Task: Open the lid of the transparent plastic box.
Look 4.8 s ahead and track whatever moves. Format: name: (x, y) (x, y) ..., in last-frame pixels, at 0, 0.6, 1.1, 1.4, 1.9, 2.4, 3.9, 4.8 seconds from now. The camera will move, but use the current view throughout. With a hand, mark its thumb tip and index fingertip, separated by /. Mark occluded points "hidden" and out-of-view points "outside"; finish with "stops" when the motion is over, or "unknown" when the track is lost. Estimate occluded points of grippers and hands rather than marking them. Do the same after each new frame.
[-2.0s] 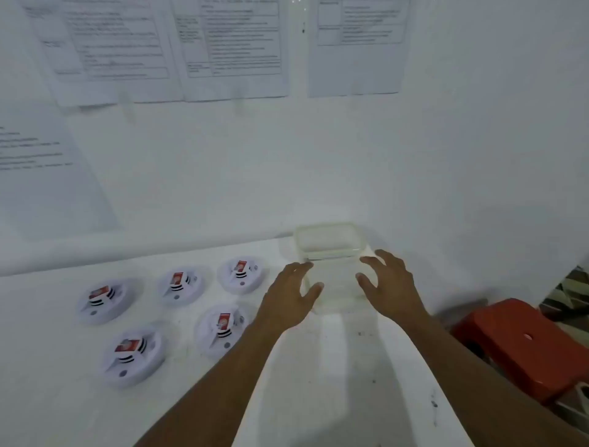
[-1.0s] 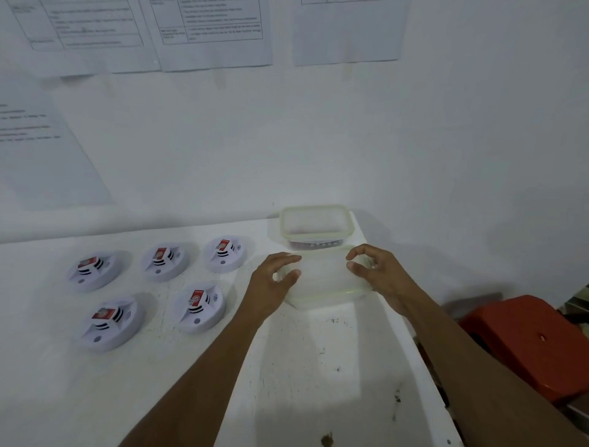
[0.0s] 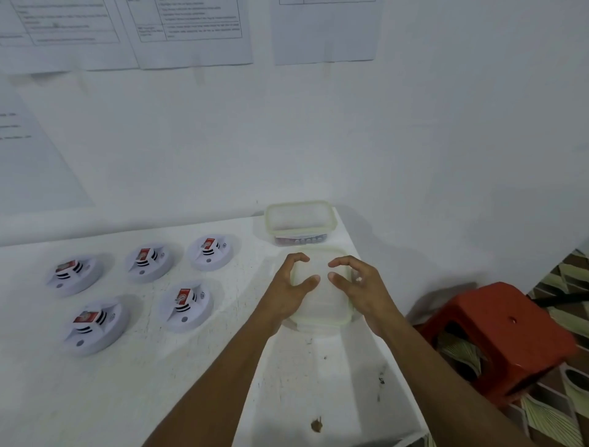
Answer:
clear lid with green seal: (319, 284) (305, 274) (309, 254) (305, 239) (328, 269) (359, 266) (315, 300) (315, 300)
transparent plastic box: (319, 297) (304, 290) (302, 290) (302, 290) (307, 277) (262, 262) (311, 277) (311, 277)
left hand: (319, 270)/(311, 258) (283, 276)/(264, 256) (264, 250)/(252, 233) (239, 225)/(251, 222) (301, 284)/(280, 250) (263, 287)/(236, 240) (277, 240)/(266, 222) (278, 214)/(281, 202)
right hand: (329, 271)/(329, 264) (316, 272)/(335, 253) (359, 238)/(368, 220) (371, 216)/(360, 219) (359, 271)/(356, 253) (394, 266)/(394, 251) (336, 229)/(334, 224) (317, 207)/(318, 205)

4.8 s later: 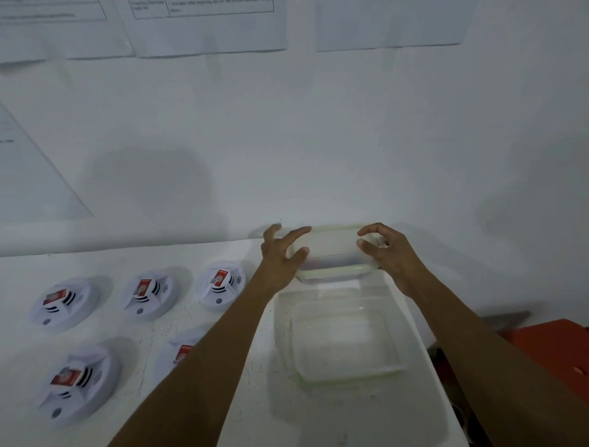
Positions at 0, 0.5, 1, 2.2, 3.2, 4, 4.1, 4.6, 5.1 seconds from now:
clear lid with green seal: (334, 247) (323, 248) (328, 248) (327, 254) (332, 234) (379, 245) (393, 244) (395, 256) (338, 274)
transparent plastic box of batteries: (334, 264) (323, 260) (328, 260) (327, 268) (325, 271) (320, 265) (322, 265) (297, 253) (333, 263)
left hand: (307, 246)/(311, 230) (312, 252)/(304, 238) (319, 239)/(319, 227) (297, 253)/(280, 233) (267, 220)/(291, 222) (316, 276)/(301, 234) (321, 283)/(304, 235) (296, 269)/(268, 220) (326, 283)/(301, 226)
right hand: (357, 240)/(359, 238) (338, 242)/(335, 229) (338, 246)/(338, 236) (347, 256)/(359, 240) (381, 226)/(373, 229) (420, 241)/(414, 232) (437, 240)/(429, 231) (436, 252)/(430, 242) (383, 251)/(374, 241)

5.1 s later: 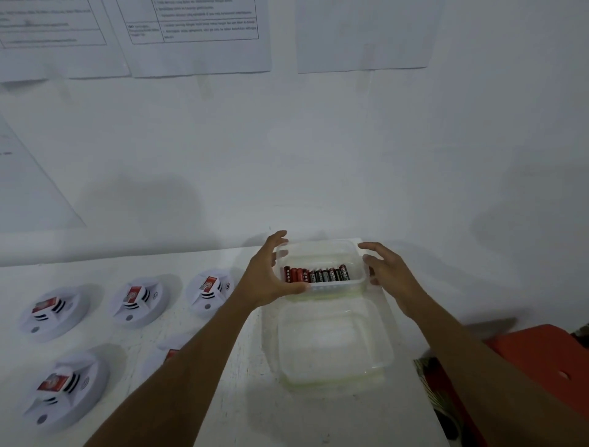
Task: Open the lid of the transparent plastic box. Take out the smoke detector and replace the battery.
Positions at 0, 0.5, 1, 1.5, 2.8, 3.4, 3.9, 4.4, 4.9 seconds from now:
transparent plastic box: (329, 337) (329, 337) (329, 337) (330, 342) (296, 343) stops
white round smoke detector: (166, 359) (166, 359) (166, 359) (166, 359) (120, 398) (109, 385) (116, 392) (105, 379) (112, 376)
left hand: (311, 287)/(287, 233) (301, 280)/(287, 251) (287, 267)/(270, 247) (284, 341)/(281, 316) (165, 400)/(158, 338) (167, 402)/(140, 323) (171, 421)/(176, 319) (165, 398)/(169, 316) (170, 396)/(172, 311)
right hand: (365, 256)/(357, 247) (363, 268)/(359, 250) (363, 258)/(358, 244) (379, 330)/(372, 309) (190, 394)/(182, 364) (197, 357)/(197, 324) (201, 355)/(195, 338) (137, 370)/(173, 313) (136, 377)/(171, 314)

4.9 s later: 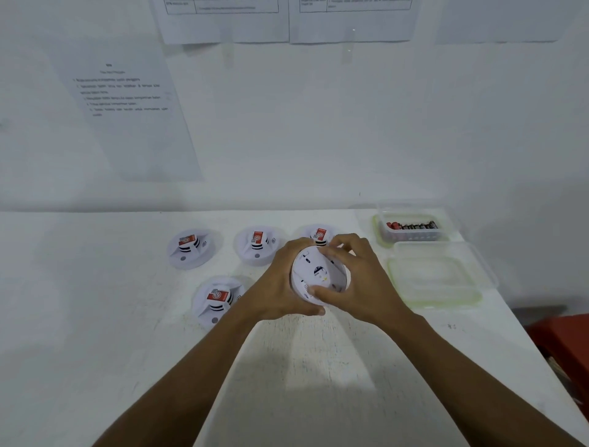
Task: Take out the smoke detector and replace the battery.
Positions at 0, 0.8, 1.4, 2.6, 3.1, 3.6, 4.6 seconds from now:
white round smoke detector: (318, 275) (288, 271) (319, 273) (323, 273) (317, 271) (371, 267) (388, 262)
white mounting plate: (320, 273) (336, 285) hidden hidden (342, 300) stops
blue and yellow battery: hidden (279, 256) (315, 258) (320, 263) (364, 257) (408, 274) hidden
blue and red battery: hidden (282, 265) (321, 265) hidden (315, 263) (375, 258) (398, 253)
left hand: (327, 307)/(317, 245) (295, 306)/(285, 245) (332, 305)/(324, 244) (339, 299)/(323, 234) (326, 305)/(317, 237) (377, 305)/(371, 236) (401, 291)/(396, 228)
right hand: (311, 286)/(319, 246) (344, 274)/(335, 248) (307, 264)/(324, 221) (312, 267)/(314, 253) (363, 250)/(361, 239) (403, 263)/(405, 263) (406, 255)/(397, 248)

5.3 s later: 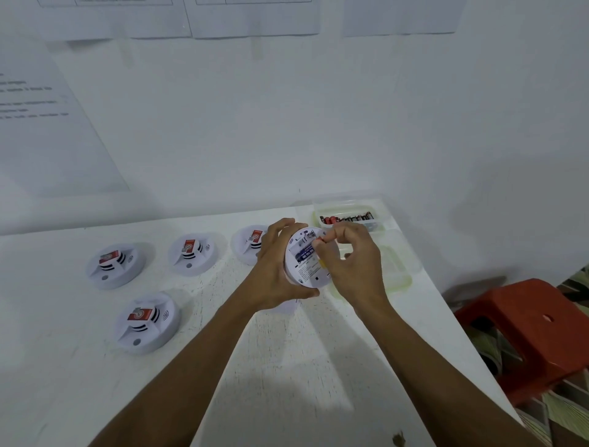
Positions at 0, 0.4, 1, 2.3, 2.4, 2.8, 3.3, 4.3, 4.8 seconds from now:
white round smoke detector: (310, 257) (311, 254) (311, 246) (305, 232) (307, 233) (305, 241) (299, 240) (296, 226) (300, 236)
blue and red battery: (307, 251) (350, 239) (347, 272) stops
red battery: hidden hidden hidden (328, 199) (320, 210) (303, 234) (296, 234) (292, 220) (297, 229)
left hand: (329, 285)/(310, 233) (317, 292)/(307, 222) (321, 283)/(311, 214) (316, 263)/(303, 206) (318, 264)/(306, 208) (320, 271)/(305, 211) (313, 266)/(301, 213) (305, 256)/(293, 201) (309, 267)/(297, 211)
right hand: (317, 239)/(324, 240) (356, 231)/(360, 228) (353, 271)/(348, 261) (332, 191)/(333, 186) (325, 203)/(326, 198) (312, 227)/(314, 222) (308, 234)/(306, 225) (332, 219)/(330, 216) (327, 201)/(321, 200)

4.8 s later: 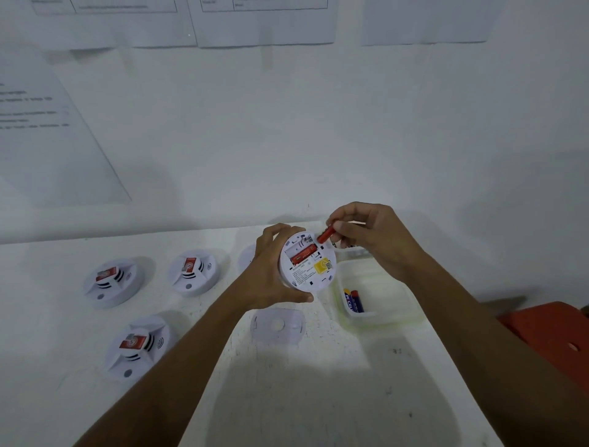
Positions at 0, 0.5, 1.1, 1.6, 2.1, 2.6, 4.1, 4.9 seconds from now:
white round smoke detector: (307, 262) (306, 271) (298, 280) (257, 301) (233, 308) (248, 307) (234, 312) (236, 312)
white mounting plate: (278, 326) (278, 326) (278, 326) (278, 326) (278, 326) (278, 326) (248, 303) (244, 307)
red battery: (304, 254) (299, 266) (296, 270) (255, 293) (231, 299) (244, 298) (224, 304) hidden
red battery: (327, 233) (302, 255) (291, 262) (255, 280) (238, 283) (243, 289) (221, 295) hidden
left hand: (316, 297)/(305, 234) (317, 307)/(303, 240) (311, 320)/(300, 246) (271, 340)/(265, 261) (243, 353)/(247, 270) (245, 349)/(245, 273) (244, 354)/(234, 274) (243, 350)/(239, 283)
right hand: (337, 226)/(332, 224) (309, 257)/(306, 251) (277, 270)/(297, 232) (241, 285)/(263, 246) (222, 288)/(254, 246) (255, 288)/(271, 260) (262, 294)/(270, 280) (224, 325)/(250, 287)

